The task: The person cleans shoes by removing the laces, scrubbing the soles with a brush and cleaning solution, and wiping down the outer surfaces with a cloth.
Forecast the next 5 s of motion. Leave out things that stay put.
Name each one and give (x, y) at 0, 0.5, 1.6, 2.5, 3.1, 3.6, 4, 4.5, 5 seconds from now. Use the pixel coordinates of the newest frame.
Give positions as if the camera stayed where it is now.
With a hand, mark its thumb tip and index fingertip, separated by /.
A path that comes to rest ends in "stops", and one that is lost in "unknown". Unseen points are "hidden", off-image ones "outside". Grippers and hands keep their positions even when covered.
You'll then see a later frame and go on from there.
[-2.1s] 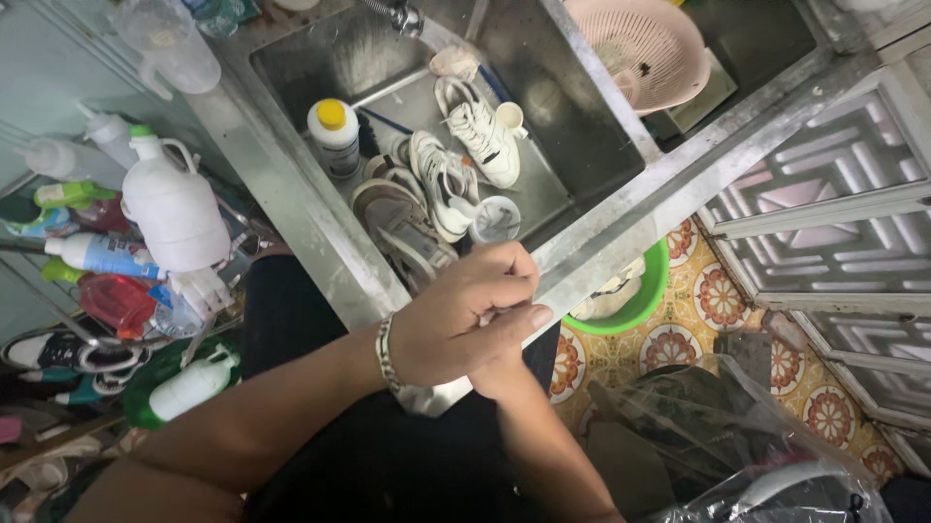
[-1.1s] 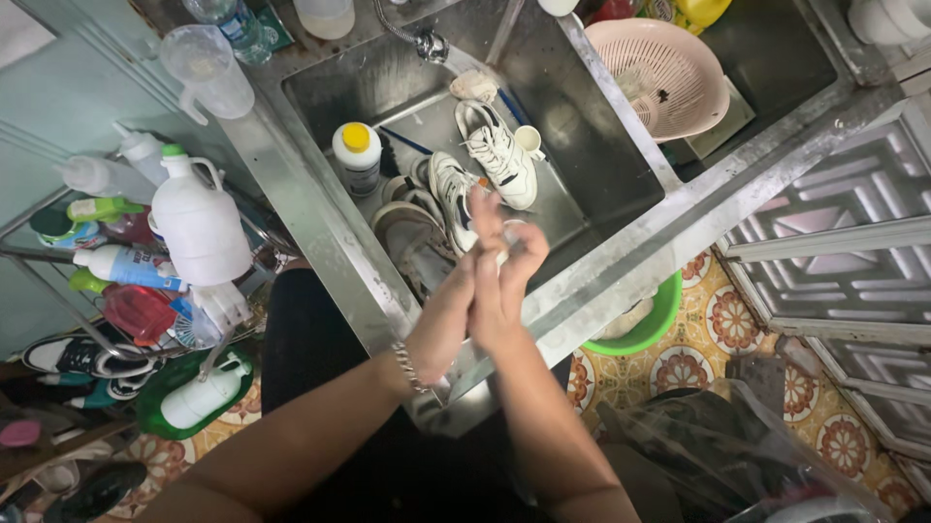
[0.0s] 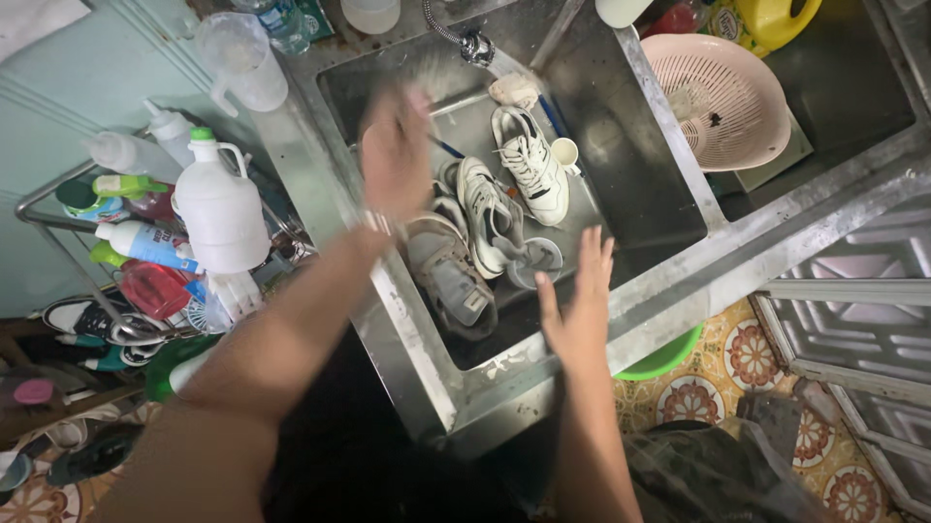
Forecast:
white sneaker with navy accents: (531, 166) (531, 166) (540, 202) (471, 416) (456, 425) (433, 412) (430, 423) (431, 425) (457, 415)
white shoelace: (525, 160) (525, 160) (542, 199) (477, 417) (456, 434) (442, 445) (430, 454) (451, 448) (462, 433)
left hand: (416, 111)/(416, 120) (418, 30)/(411, 30) (523, 187)/(517, 184) (430, 490)/(438, 476) (458, 413)/(440, 405) unknown
right hand: (541, 272)/(600, 227) (540, 283)/(549, 263) (572, 263)/(603, 246) (518, 369)/(519, 335) (463, 442)/(463, 417) (462, 438)/(449, 419) (450, 488)/(458, 471) (584, 522)/(579, 497) (487, 419)/(494, 434)

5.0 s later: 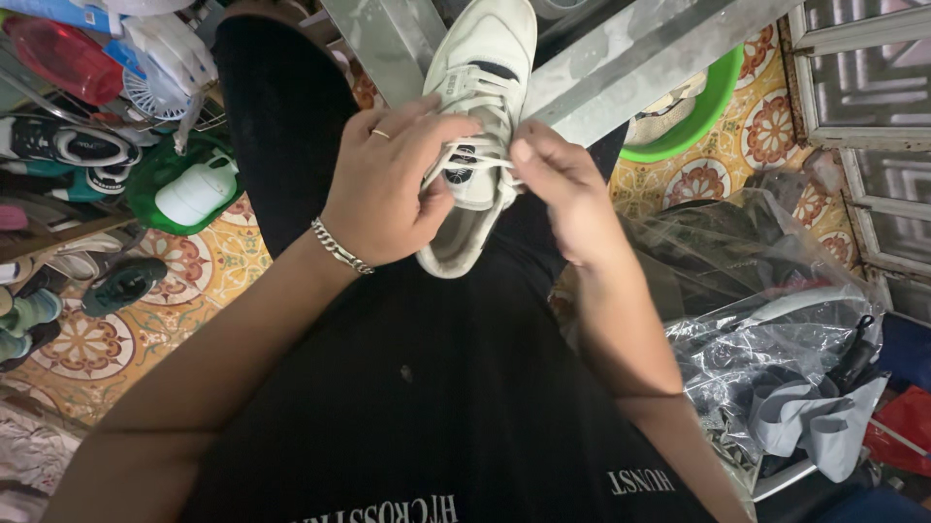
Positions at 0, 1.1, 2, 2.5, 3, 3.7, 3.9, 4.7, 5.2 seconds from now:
white sneaker with navy accents: (477, 131) (467, 128) (467, 129) (477, 140) (483, 136) (467, 117) (458, 114) (438, 126) (444, 119)
white shoelace: (484, 148) (482, 141) (459, 168) (483, 198) (501, 184) (475, 118) (467, 114) (441, 131) (444, 122)
left hand: (439, 172)/(471, 126) (429, 179)/(450, 131) (419, 169)/(442, 142) (431, 174)/(450, 151) (430, 171)/(455, 145) (449, 140)/(444, 121) (438, 142)/(424, 123) (425, 146)/(388, 138) (436, 158)/(383, 131)
right hand: (509, 152)/(518, 169) (594, 158)/(616, 130) (444, 285)/(488, 260) (574, 332)/(546, 326) (585, 313)/(602, 319) (482, 203)/(498, 195) (486, 191)/(510, 195) (488, 217)/(504, 206) (486, 217)/(504, 210)

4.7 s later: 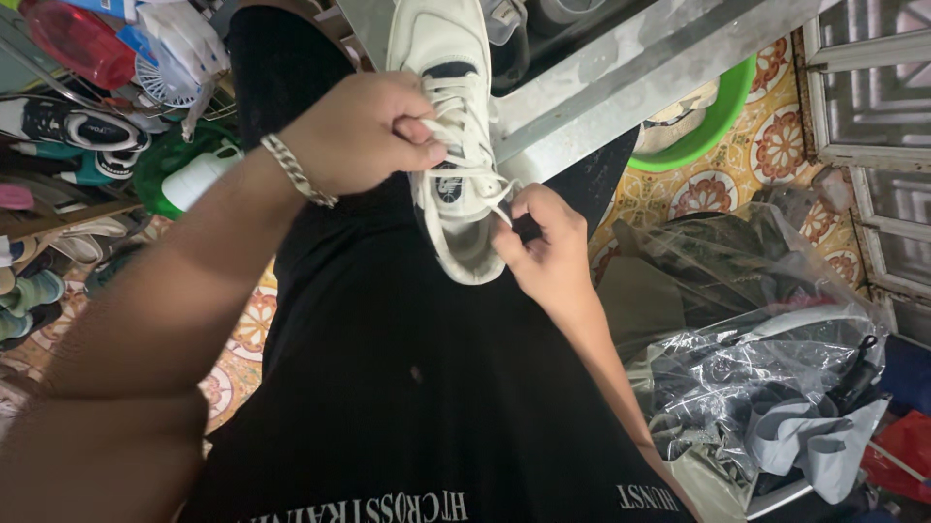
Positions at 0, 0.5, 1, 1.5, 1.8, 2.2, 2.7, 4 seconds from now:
white sneaker with navy accents: (455, 131) (462, 125) (468, 128) (456, 130) (449, 126) (459, 123) (469, 124) (492, 135)
white shoelace: (458, 137) (462, 128) (466, 128) (446, 122) (415, 117) (407, 116) (468, 109) (529, 155)
left hand: (441, 151)/(405, 141) (452, 163)/(401, 134) (438, 132)/(427, 128) (387, 86)/(387, 84) (309, 42)/(293, 47) (268, 68)/(244, 85) (461, 131)/(449, 116) (468, 163)/(475, 139)
right hand: (501, 223)/(517, 213) (499, 223)/(517, 217) (499, 211)/(524, 214) (496, 212)/(517, 214) (498, 212)/(518, 214) (502, 209)/(521, 213) (495, 203)/(522, 202) (654, 122)/(655, 160)

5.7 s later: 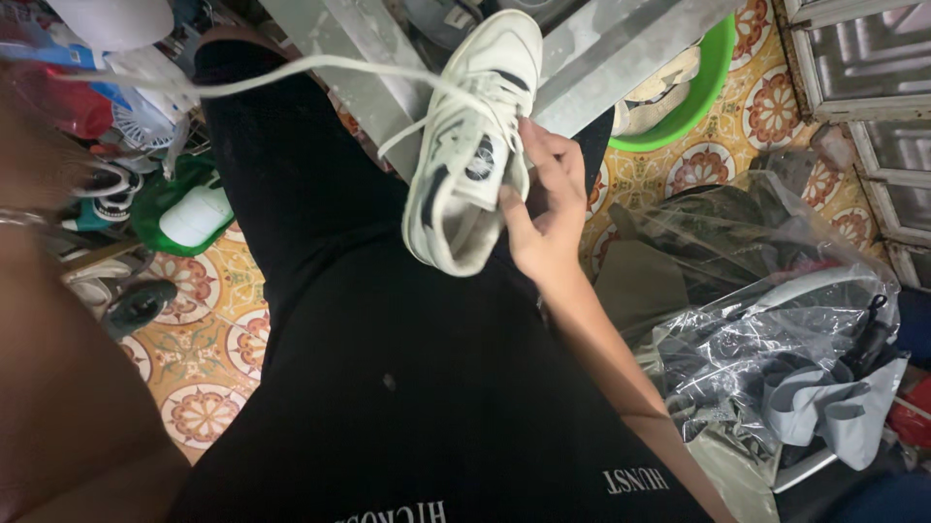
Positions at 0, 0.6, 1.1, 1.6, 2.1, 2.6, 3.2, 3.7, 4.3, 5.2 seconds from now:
white sneaker with navy accents: (471, 142) (478, 137) (484, 148) (485, 139) (473, 126) (473, 125) (457, 143) (438, 151) (437, 141) (430, 142)
white shoelace: (436, 84) (478, 122) (523, 146) (535, 157) (497, 130) (474, 105) (467, 122) (475, 155) (461, 127) (466, 158)
left hand: (106, 89)/(96, 72) (465, 274)/(450, 225) (448, 243)/(425, 208) (446, 235)/(421, 203) (436, 232)/(447, 174) (435, 227)/(465, 166) (478, 184)/(459, 200) (450, 248)/(440, 224) (438, 172)/(437, 158) (430, 186)/(436, 161)
right hand: (512, 191)/(526, 126) (522, 127)/(519, 142) (647, 136)/(645, 182) (650, 199)/(661, 213) (576, 182)/(575, 163) (494, 135)/(500, 115) (499, 159)/(513, 165) (502, 178)/(501, 205) (469, 158)/(482, 126) (542, 235)/(518, 230)

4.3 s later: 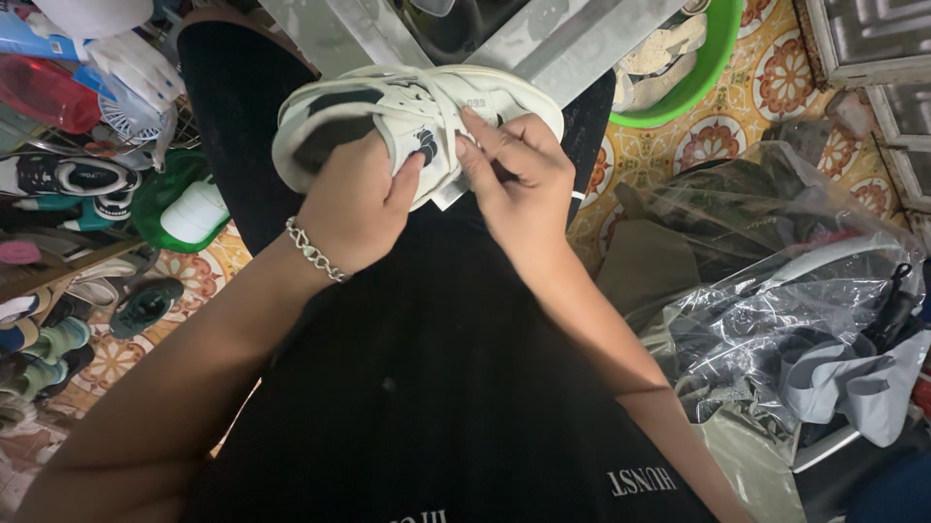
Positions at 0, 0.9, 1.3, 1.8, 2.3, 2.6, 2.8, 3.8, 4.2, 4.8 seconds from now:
white sneaker with navy accents: (419, 128) (415, 129) (438, 153) (432, 137) (411, 68) (404, 53) (409, 64) outside outside (380, 29)
white shoelace: (444, 112) (446, 145) (466, 167) (510, 181) (468, 112) (505, 118) (519, 126) (517, 76) (484, 147) (504, 260)
left hand: (422, 162)/(421, 147) (417, 176)/(422, 150) (442, 195)/(452, 155) (441, 189)/(445, 149) (432, 143)/(438, 112) (436, 134)/(433, 104) (437, 130)/(434, 97) (341, 52)/outside (402, 94)/(388, 31) (424, 132)/(426, 95)
right hand: (454, 145)/(466, 109) (530, 224)/(507, 219) (585, 252)/(560, 237) (574, 143)/(582, 124) (450, 134)/(468, 137) (546, 133)/(557, 142) (595, 113)/(601, 125) (662, 118)/(674, 170) (589, 90)/(604, 71) (441, 98)/(451, 89)

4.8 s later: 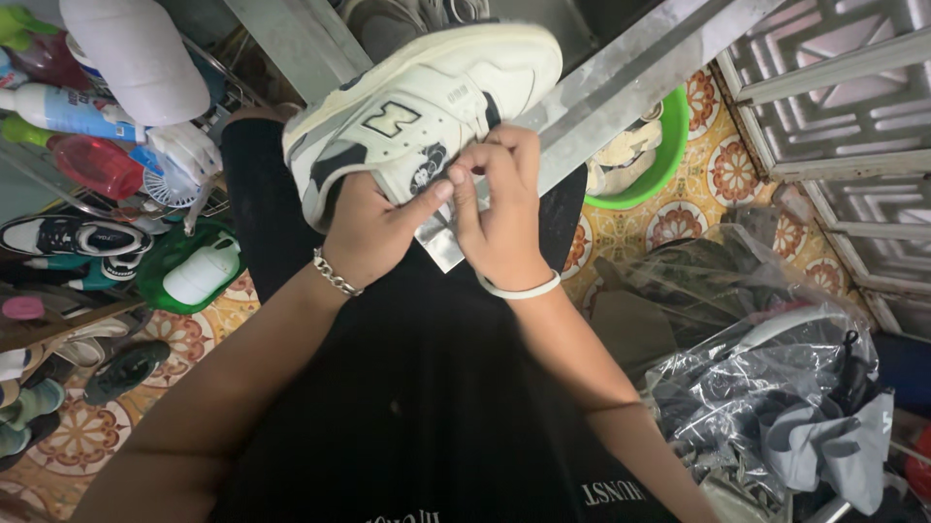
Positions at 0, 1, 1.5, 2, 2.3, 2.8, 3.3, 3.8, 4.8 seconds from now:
white sneaker with navy accents: (419, 113) (415, 177) (408, 178) (430, 211) (436, 196) (421, 150) (418, 169) (408, 155) (383, 137)
white shoelace: (509, 293) (474, 215) (509, 239) (598, 261) (584, 273) (520, 332) (530, 318) (536, 260) (527, 234)
left hand: (447, 189)/(449, 162) (448, 204)/(448, 181) (425, 200)/(428, 182) (448, 236)/(443, 204) (453, 238)/(452, 204) (464, 200)/(461, 181) (431, 225)/(437, 197) (418, 197)/(419, 176) (392, 180)/(396, 165)
right hand: (461, 164)/(470, 157) (470, 222)/(481, 217) (530, 247)/(486, 263) (668, 274)/(657, 264) (620, 197)/(636, 191) (493, 167)/(508, 171) (472, 253)/(497, 239) (532, 191)/(534, 196) (663, 205)/(653, 245)

